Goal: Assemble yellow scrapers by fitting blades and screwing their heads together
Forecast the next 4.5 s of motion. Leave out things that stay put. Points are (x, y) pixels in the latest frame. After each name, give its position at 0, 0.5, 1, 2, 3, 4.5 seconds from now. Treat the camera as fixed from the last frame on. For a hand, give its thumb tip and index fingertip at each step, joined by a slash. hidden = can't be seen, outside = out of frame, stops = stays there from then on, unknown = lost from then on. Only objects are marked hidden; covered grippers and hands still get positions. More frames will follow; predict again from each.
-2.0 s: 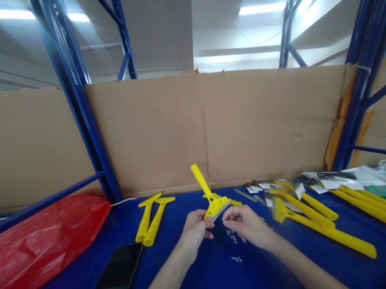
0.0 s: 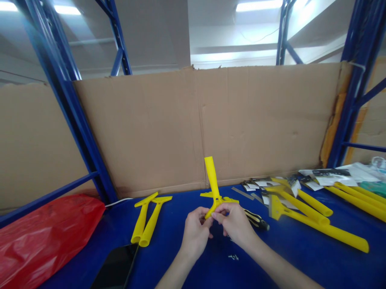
yellow scraper: (215, 189) (214, 190) (212, 189) (203, 191) (205, 191) (201, 191)
yellow and black screwdriver: (253, 218) (253, 218) (253, 218) (241, 214) (235, 220) (231, 214)
left hand: (217, 217)/(216, 215) (220, 218)/(215, 216) (219, 215)/(215, 212) (203, 214)/(204, 209) (202, 215)/(205, 211) (200, 214)/(202, 212)
right hand: (214, 213)/(212, 217) (214, 214)/(215, 218) (211, 210)/(220, 220) (248, 217)/(238, 212) (243, 224)/(231, 219) (243, 213)/(238, 202)

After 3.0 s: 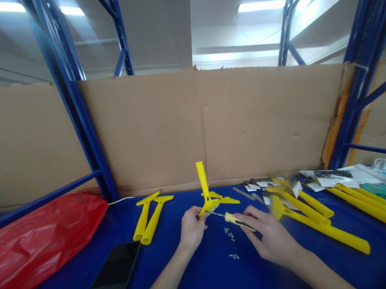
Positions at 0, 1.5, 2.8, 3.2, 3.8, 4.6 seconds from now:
right hand: (244, 224)/(231, 218) (244, 213)/(239, 202) (247, 211)/(243, 193) (248, 210)/(244, 197) (245, 212)/(242, 196) (241, 216)/(236, 202)

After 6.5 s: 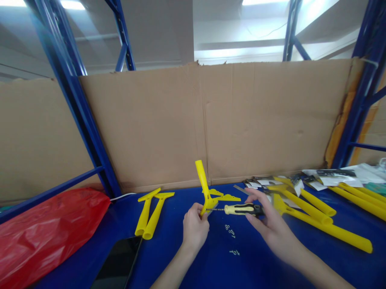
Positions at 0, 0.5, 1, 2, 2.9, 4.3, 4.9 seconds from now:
yellow scraper: hidden hidden hidden (208, 188) (209, 188) (219, 183) (253, 214)
yellow and black screwdriver: (236, 210) (236, 212) (237, 215) (239, 215) (236, 213) (249, 205) hidden
right hand: (248, 207)/(244, 190) (247, 207)/(242, 197) (249, 206)/(242, 198) (249, 206)/(241, 200) (247, 213)/(240, 203) (248, 198)/(248, 203) (242, 202)/(238, 199)

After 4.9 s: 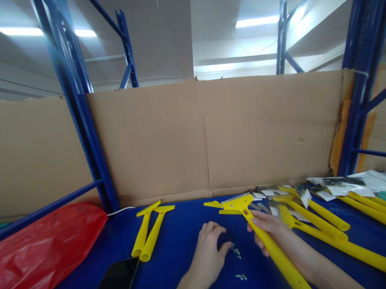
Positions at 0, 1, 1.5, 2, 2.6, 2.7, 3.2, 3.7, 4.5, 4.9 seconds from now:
yellow scraper: (259, 230) (246, 249) (246, 258) (248, 256) (250, 228) (231, 205) (207, 206) (207, 207) (209, 206) (210, 206)
small silver screw: hidden hidden hidden hidden hidden hidden (242, 272) (241, 262) (222, 224) hidden
left hand: (225, 239)/(227, 230) (224, 222)/(226, 224) (230, 224)/(225, 225) (229, 222)/(230, 222) (218, 229)/(230, 217) (220, 226)/(226, 218) (219, 223)/(222, 222) (219, 225)/(221, 223) (224, 225)/(225, 226) (224, 226)/(225, 224)
right hand: (247, 217)/(243, 213) (235, 239)/(229, 228) (230, 250)/(222, 244) (234, 244)/(237, 257) (247, 217)/(241, 243) (242, 229)/(237, 240) (243, 270)/(244, 278) (249, 262)/(246, 273) (223, 224)/(218, 228) (224, 219)/(221, 227)

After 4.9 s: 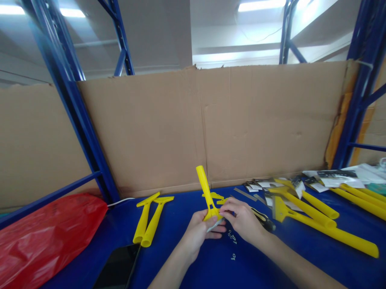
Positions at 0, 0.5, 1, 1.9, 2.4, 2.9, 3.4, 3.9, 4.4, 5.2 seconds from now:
yellow scraper: (208, 197) (208, 197) (207, 196) (213, 196) (212, 196) (212, 197) (212, 197) (212, 197) (210, 196) (200, 196)
left hand: (221, 214)/(222, 213) (222, 215)/(223, 213) (222, 213)/(222, 213) (225, 218)/(224, 216) (226, 218)/(224, 218) (224, 217)/(225, 217) (225, 218)/(225, 218) (225, 219)/(224, 218) (223, 218)/(223, 216) (212, 210)/(213, 208)
right hand: (221, 209)/(218, 216) (222, 208)/(218, 214) (221, 210)/(218, 217) (224, 213)/(216, 209) (225, 215)/(214, 207) (224, 213)/(219, 207) (225, 215)/(217, 210) (223, 213)/(221, 215) (222, 211)/(222, 215) (252, 218)/(245, 207)

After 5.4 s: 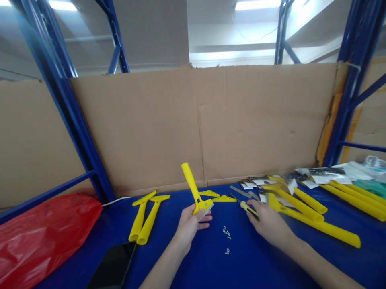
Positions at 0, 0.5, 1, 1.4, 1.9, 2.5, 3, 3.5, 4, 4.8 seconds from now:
yellow and black screwdriver: (250, 210) (240, 213) (238, 215) (237, 212) (236, 208) stops
right hand: (250, 211)/(245, 203) (243, 214)/(239, 211) (246, 217)/(239, 207) (245, 208)/(242, 202) (246, 206)/(247, 191) (246, 205)/(243, 194) (249, 200)/(251, 187) (243, 207)/(240, 195) (246, 206)/(244, 188) (247, 205)/(246, 188)

